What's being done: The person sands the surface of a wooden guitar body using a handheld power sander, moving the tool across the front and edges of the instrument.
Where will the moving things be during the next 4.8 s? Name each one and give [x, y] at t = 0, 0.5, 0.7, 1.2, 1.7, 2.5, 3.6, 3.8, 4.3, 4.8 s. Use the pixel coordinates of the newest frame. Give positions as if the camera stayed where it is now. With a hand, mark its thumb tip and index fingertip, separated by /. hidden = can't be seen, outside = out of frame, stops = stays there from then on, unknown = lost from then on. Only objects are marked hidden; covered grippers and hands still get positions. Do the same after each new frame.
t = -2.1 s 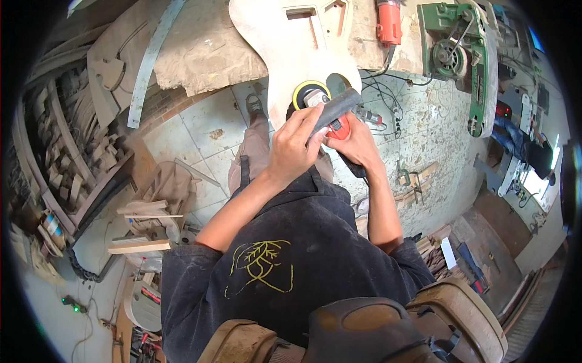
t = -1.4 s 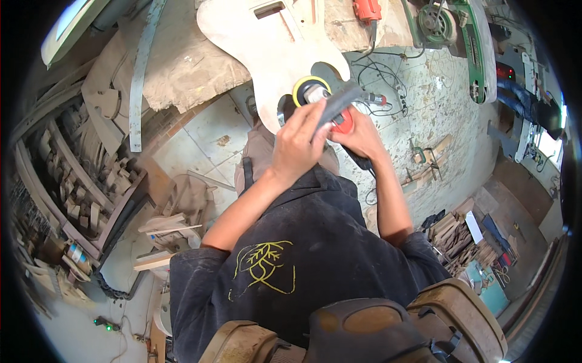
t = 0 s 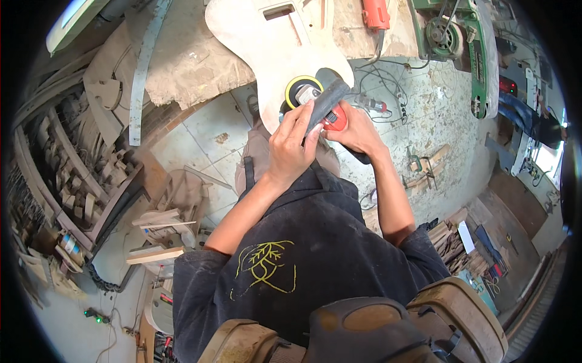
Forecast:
red power sander with yellow disc and grey handle: [325, 108] [325, 107] [323, 105] [326, 102] [329, 102] [334, 101] [337, 107] [338, 119] [337, 117] [342, 122]
left hand: [317, 128]/[311, 102] [319, 126]/[312, 102] [317, 125]/[310, 101] [322, 121]/[316, 97] [326, 120]/[320, 96] [331, 117]/[327, 93] [334, 125]/[330, 99] [335, 135]/[332, 110] [333, 136]/[329, 112] [259, 117]/[249, 117]
right hand: [326, 133]/[336, 112] [326, 132]/[336, 111] [325, 131]/[335, 110] [328, 128]/[338, 108] [330, 128]/[340, 106] [333, 126]/[342, 104] [334, 132]/[345, 113] [335, 141]/[343, 121] stops

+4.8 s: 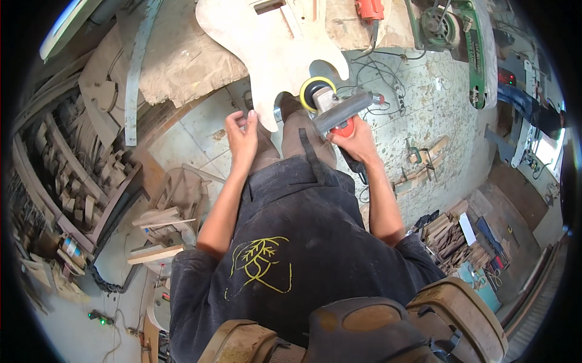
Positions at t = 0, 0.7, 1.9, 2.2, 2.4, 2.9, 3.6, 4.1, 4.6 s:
red power sander with yellow disc and grey handle: [336, 114] [328, 110] [322, 101] [322, 104] [323, 109] [325, 105] [327, 111] [319, 108] [315, 103]
left hand: [253, 113]/[243, 113] [264, 108]/[268, 112] stops
right hand: [329, 136]/[339, 112] [323, 133]/[335, 113] [318, 128]/[330, 106] [318, 130]/[330, 108] [319, 133]/[330, 110] [321, 129]/[333, 106] [321, 136]/[333, 111] [316, 132]/[330, 110] [312, 129]/[327, 107]

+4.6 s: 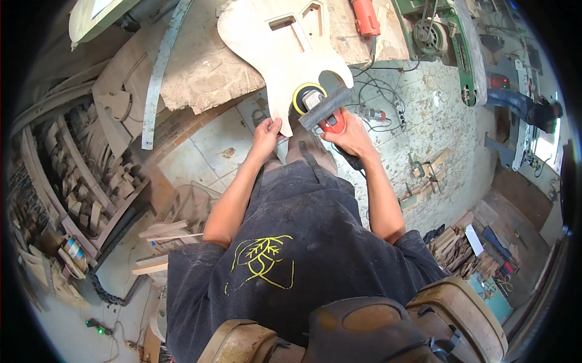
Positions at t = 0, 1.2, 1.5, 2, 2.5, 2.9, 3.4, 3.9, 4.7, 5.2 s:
red power sander with yellow disc and grey handle: [325, 112] [324, 109] [330, 112] [331, 109] [330, 104] [323, 101] [324, 100] [327, 99] [331, 97] [334, 97]
right hand: [323, 135]/[336, 117] [322, 133]/[335, 116] [328, 137]/[340, 120] [327, 132]/[340, 115] [327, 129]/[338, 113] [323, 128]/[335, 111] [323, 127]/[336, 111] [325, 126]/[337, 110] [329, 124]/[342, 111] [332, 123]/[344, 110]

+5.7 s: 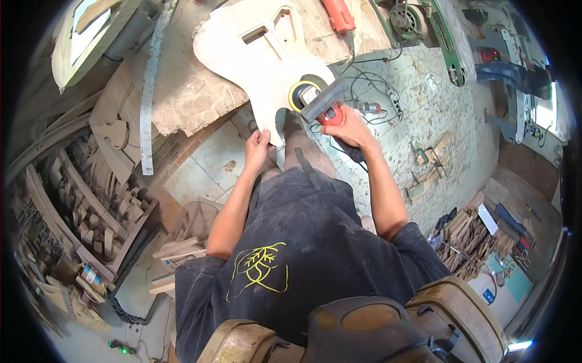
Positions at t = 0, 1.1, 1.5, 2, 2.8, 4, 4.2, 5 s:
red power sander with yellow disc and grey handle: [322, 104] [321, 109] [323, 105] [314, 111] [318, 104] [311, 111] stops

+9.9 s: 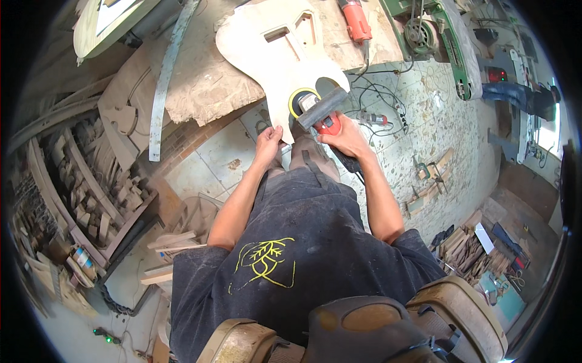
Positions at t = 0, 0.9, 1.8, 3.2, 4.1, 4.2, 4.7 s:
red power sander with yellow disc and grey handle: [321, 113] [333, 126] [327, 116] [322, 107] [326, 109] [331, 119] [328, 111]
right hand: [319, 137]/[331, 121] [333, 148]/[343, 131] [330, 141]/[340, 125] [325, 133]/[336, 117] [330, 135]/[339, 118] [335, 143]/[343, 126] [336, 134]/[344, 120]

